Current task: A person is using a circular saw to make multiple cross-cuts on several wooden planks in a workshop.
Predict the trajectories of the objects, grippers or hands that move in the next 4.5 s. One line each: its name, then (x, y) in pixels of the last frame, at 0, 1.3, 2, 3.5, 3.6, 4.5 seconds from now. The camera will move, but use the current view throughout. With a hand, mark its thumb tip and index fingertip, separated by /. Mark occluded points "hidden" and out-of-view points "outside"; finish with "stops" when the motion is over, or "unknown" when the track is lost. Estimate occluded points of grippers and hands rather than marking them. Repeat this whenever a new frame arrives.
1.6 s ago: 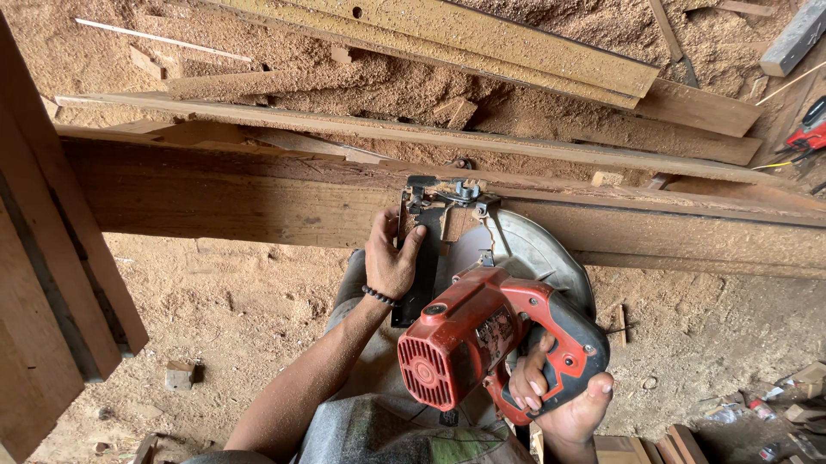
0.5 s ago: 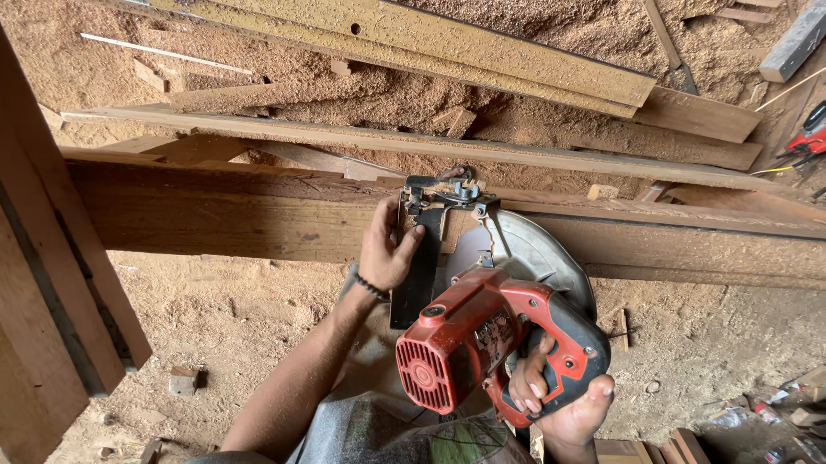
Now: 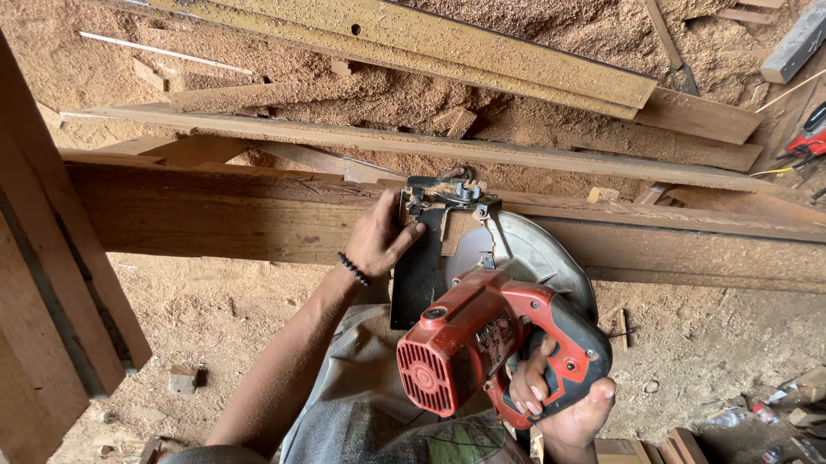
red circular saw: (490, 318) (494, 306) (496, 301) (515, 275) (512, 271) (499, 229)
left hand: (421, 234)/(409, 209) (422, 221)/(404, 204) (421, 218)/(404, 204) (423, 167)/(405, 218) (422, 165)/(405, 217) (397, 202)/(408, 186)
right hand: (609, 395)/(546, 363) (617, 381)/(551, 351) (622, 378)/(554, 345) unknown

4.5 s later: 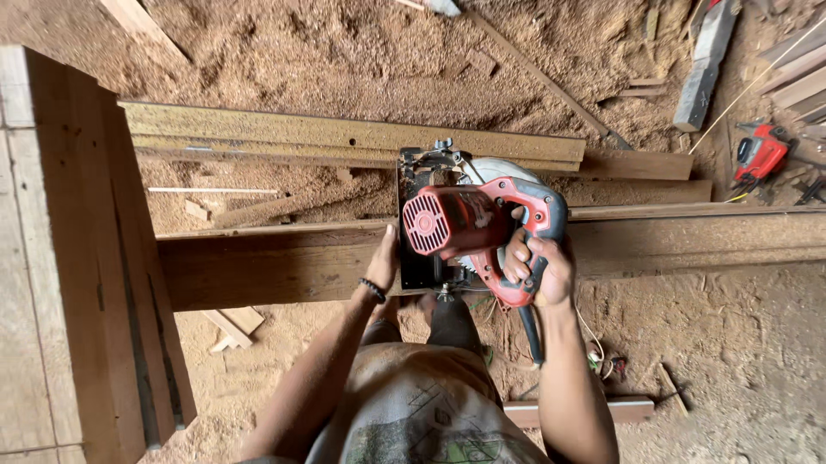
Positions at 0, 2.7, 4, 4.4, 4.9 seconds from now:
red circular saw: (471, 226) outside (791, 376) (707, 382) (612, 366)
brown wooden plank: (645, 240) (674, 198) (675, 242) (661, 247) (676, 254)
left hand: (395, 230)/(404, 227) (696, 223)/(704, 201) (472, 299)/(471, 243) (472, 300)/(481, 255) (495, 276)/(510, 239)
right hand: (532, 247)/(523, 259) outside (822, 442)/(812, 397) (732, 460)/(730, 413) (647, 439)/(637, 392)

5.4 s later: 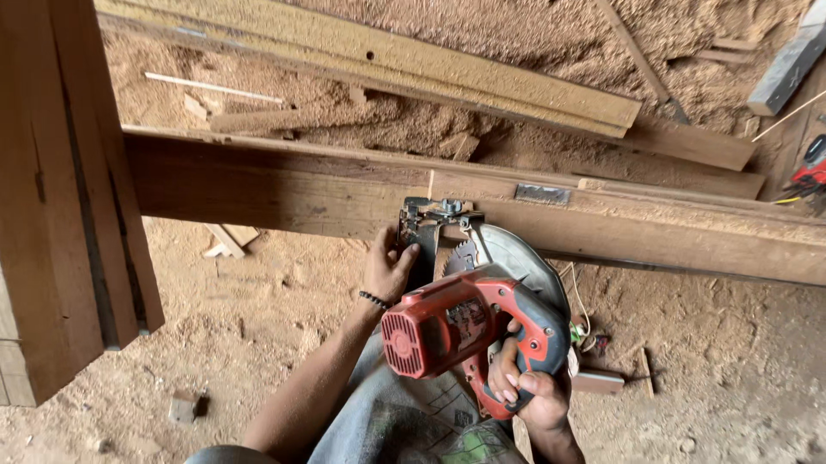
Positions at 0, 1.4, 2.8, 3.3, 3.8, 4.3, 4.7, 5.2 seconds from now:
red circular saw: (471, 309) (472, 304) (474, 296) (473, 291) (475, 288) (477, 282) (479, 277) (481, 267)
left hand: (417, 252)/(408, 239) (418, 241)/(408, 228) (409, 221)/(427, 177) (414, 216)/(433, 179) (417, 213)/(418, 185) (419, 205)/(407, 187) (420, 200)/(405, 186) (422, 191)/(402, 184)
right hand: (527, 381)/(512, 338) (579, 359)/(521, 343) (582, 352)/(522, 337) (583, 347)/(522, 332) (586, 339)/(526, 326) (592, 333)/(528, 320) (593, 325)/(530, 314) (596, 314)/(534, 301)

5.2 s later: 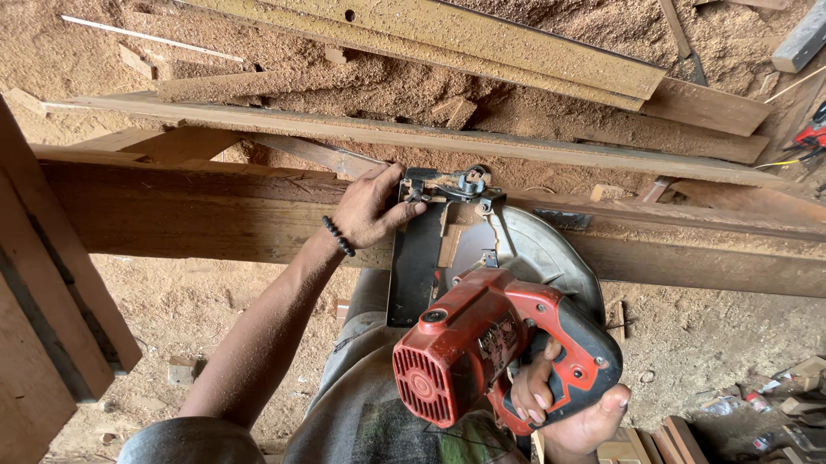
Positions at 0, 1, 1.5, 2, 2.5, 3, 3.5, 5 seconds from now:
red circular saw: (492, 320) (507, 302) (523, 286) (529, 291) (512, 252) (502, 226) (491, 221) (677, 383)
brown wooden plank: (639, 242) (639, 242) (639, 242) (639, 242) (639, 242) (639, 242) (639, 242) (771, 256)
left hand: (423, 213)/(399, 202) (433, 191)/(416, 191) (439, 179)/(410, 201) (440, 173)/(403, 207) (432, 156)/(410, 192) (406, 230)/(399, 215) (405, 217)/(404, 198) (716, 300)/(774, 257)

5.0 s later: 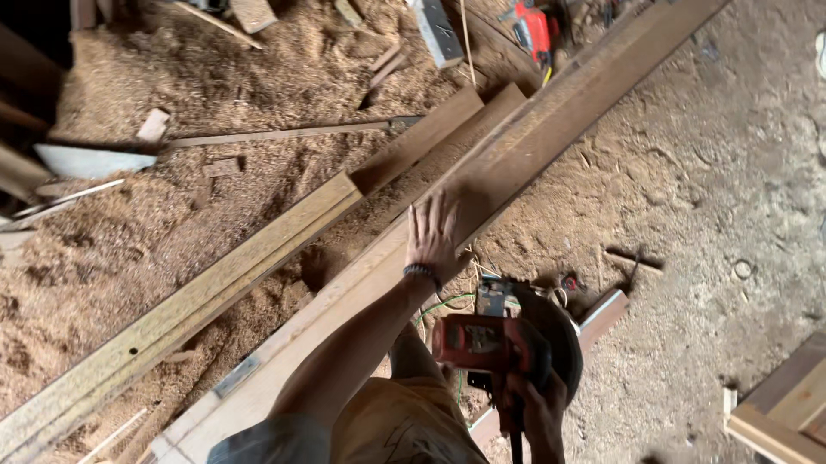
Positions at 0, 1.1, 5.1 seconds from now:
red circular saw: (506, 348) (514, 280) hidden
brown wooden plank: (471, 200) (457, 212) (218, 234)
yellow wooden plank: (142, 342) (142, 342) (308, 256)
left hand: (474, 260)/(457, 206) (464, 270)/(452, 209) (376, 212)/(374, 180)
right hand: (512, 380)/(519, 389) (513, 289)/(518, 299) unknown

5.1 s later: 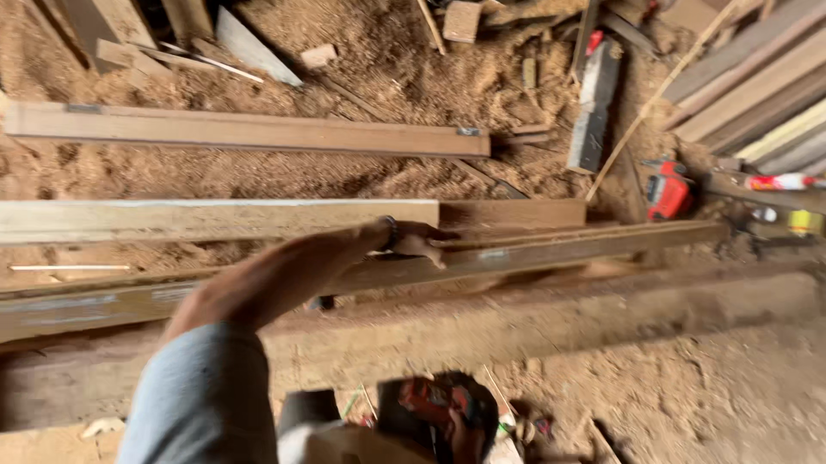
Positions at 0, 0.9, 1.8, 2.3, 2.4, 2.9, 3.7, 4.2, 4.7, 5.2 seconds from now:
red circular saw: hidden (492, 396) outside outside outside outside stops
yellow wooden plank: (368, 273) (494, 319) (381, 371) (356, 365) (365, 366) (350, 355) stops
left hand: (448, 274)/(461, 240) (510, 360)/(541, 324) (242, 404)/(229, 358) (204, 375)/(190, 341) (214, 378)/(207, 345) (186, 415)/(181, 405) (179, 413)/(176, 393) stops

